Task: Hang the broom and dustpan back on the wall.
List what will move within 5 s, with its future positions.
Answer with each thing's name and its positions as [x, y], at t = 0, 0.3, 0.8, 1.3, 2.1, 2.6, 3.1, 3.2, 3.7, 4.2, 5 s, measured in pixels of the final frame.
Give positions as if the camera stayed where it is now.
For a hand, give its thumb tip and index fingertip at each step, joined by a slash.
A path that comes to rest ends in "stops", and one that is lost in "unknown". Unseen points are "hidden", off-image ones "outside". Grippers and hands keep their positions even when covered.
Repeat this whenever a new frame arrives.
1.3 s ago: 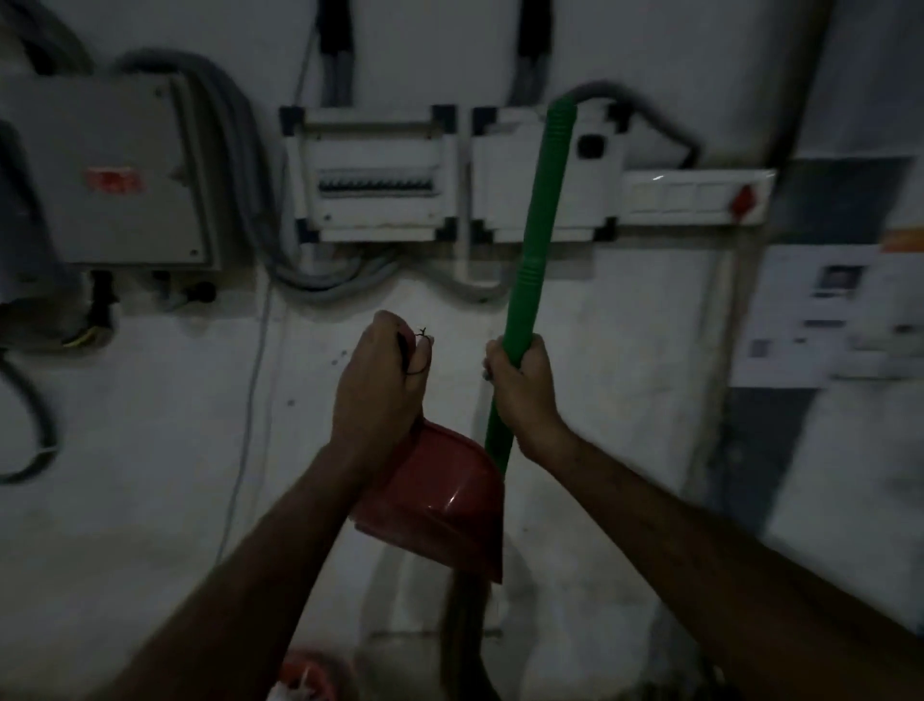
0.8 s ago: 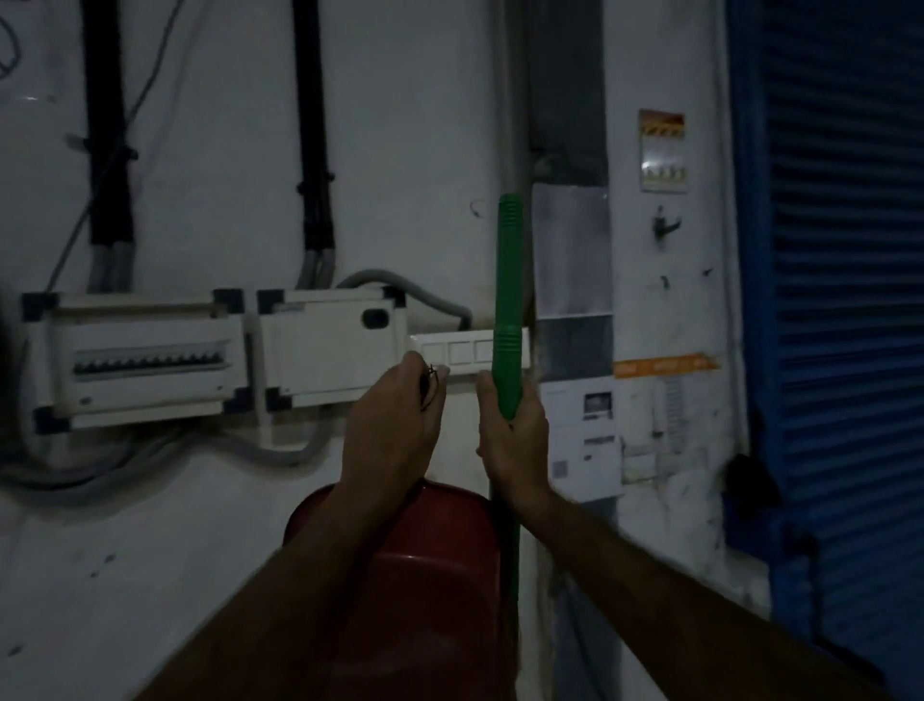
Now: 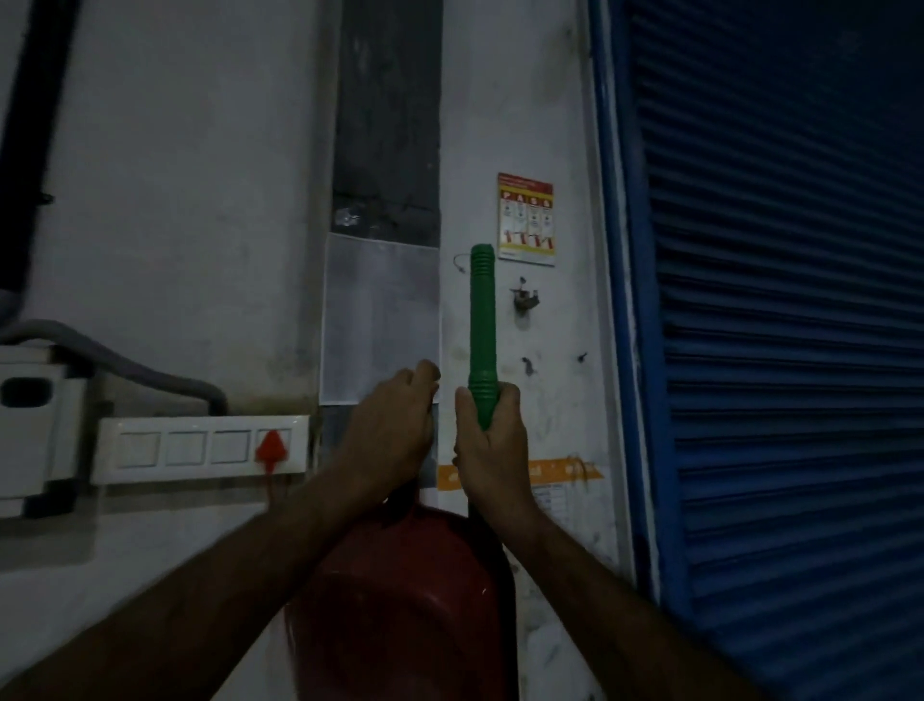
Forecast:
green-handled broom: [485, 397] [521, 385] [567, 360] [622, 390] [626, 373] [618, 368] [636, 375] stops
red plastic dustpan: [401, 600] [453, 544] [501, 493] [516, 453] [517, 420] [505, 418] [515, 429] [514, 429] [521, 431] [541, 433] [546, 426]
left hand: [429, 390]/[436, 384] [465, 372]/[467, 365] [495, 357]/[506, 351] [535, 317]/[526, 326] [548, 292]/[540, 304] [526, 302]/[514, 308] [534, 301]/[524, 307] [538, 298]/[526, 300] [550, 304]/[545, 317] [564, 314]/[559, 323] [553, 293]/[553, 292]
right hand: [461, 388]/[468, 396] [500, 371]/[504, 378] [532, 343]/[533, 350] [556, 320]/[544, 327] [548, 305]/[537, 309] [548, 299]/[526, 310] [551, 315]/[554, 314] [551, 319]/[555, 308] [539, 339]/[540, 322] [553, 330]/[557, 323] [555, 313]/[550, 311]

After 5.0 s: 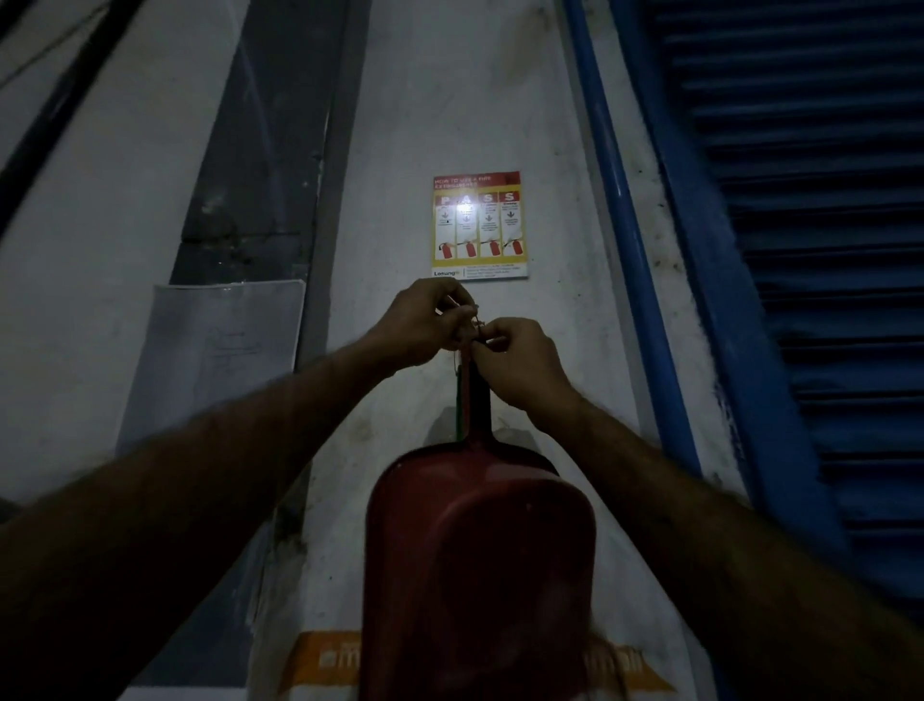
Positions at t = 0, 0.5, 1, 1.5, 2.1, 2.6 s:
red plastic dustpan: [476, 564] [447, 548] [446, 533] [461, 560] [468, 566] [463, 573]
left hand: [468, 307]/[471, 306] [462, 308]/[462, 307] [466, 307]/[461, 307] [461, 353]/[448, 364] [457, 396]/[444, 412] [451, 398]/[441, 399]
right hand: [472, 340]/[466, 339] [470, 325]/[466, 322] [475, 321]/[477, 331] [474, 349]/[470, 352] [472, 367]/[463, 343] [454, 382]/[461, 372]

